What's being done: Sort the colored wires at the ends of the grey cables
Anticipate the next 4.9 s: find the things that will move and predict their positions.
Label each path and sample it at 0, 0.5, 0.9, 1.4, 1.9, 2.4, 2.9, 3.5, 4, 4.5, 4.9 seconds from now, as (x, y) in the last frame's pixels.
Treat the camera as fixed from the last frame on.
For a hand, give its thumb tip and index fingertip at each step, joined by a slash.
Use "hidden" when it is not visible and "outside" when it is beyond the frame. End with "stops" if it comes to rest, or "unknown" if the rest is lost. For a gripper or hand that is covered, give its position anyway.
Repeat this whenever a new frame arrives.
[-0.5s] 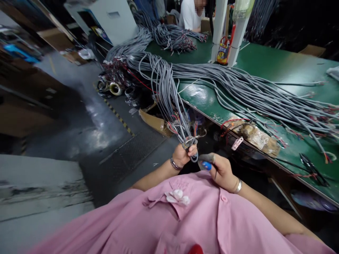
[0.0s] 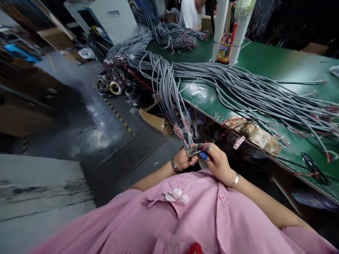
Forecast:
bunch of grey cables with colored wire ends: (168, 95) (168, 96) (172, 94) (174, 93) (174, 95) (175, 94) (174, 93) (175, 93) (176, 95) (176, 96) (175, 97)
pink test clip: (239, 143) (239, 143) (239, 143) (244, 145) (244, 146) (245, 147) (245, 146) (245, 147) (247, 148) (245, 146) (245, 146)
left hand: (176, 149)/(178, 152) (181, 160)/(184, 161) (201, 149)/(202, 148) (214, 147)/(212, 148) (215, 150)/(211, 151) (207, 158)/(205, 159) (202, 156)/(202, 155) (212, 153)/(211, 152) (208, 157)/(208, 156) (198, 163)/(197, 162) (202, 167)/(200, 158)

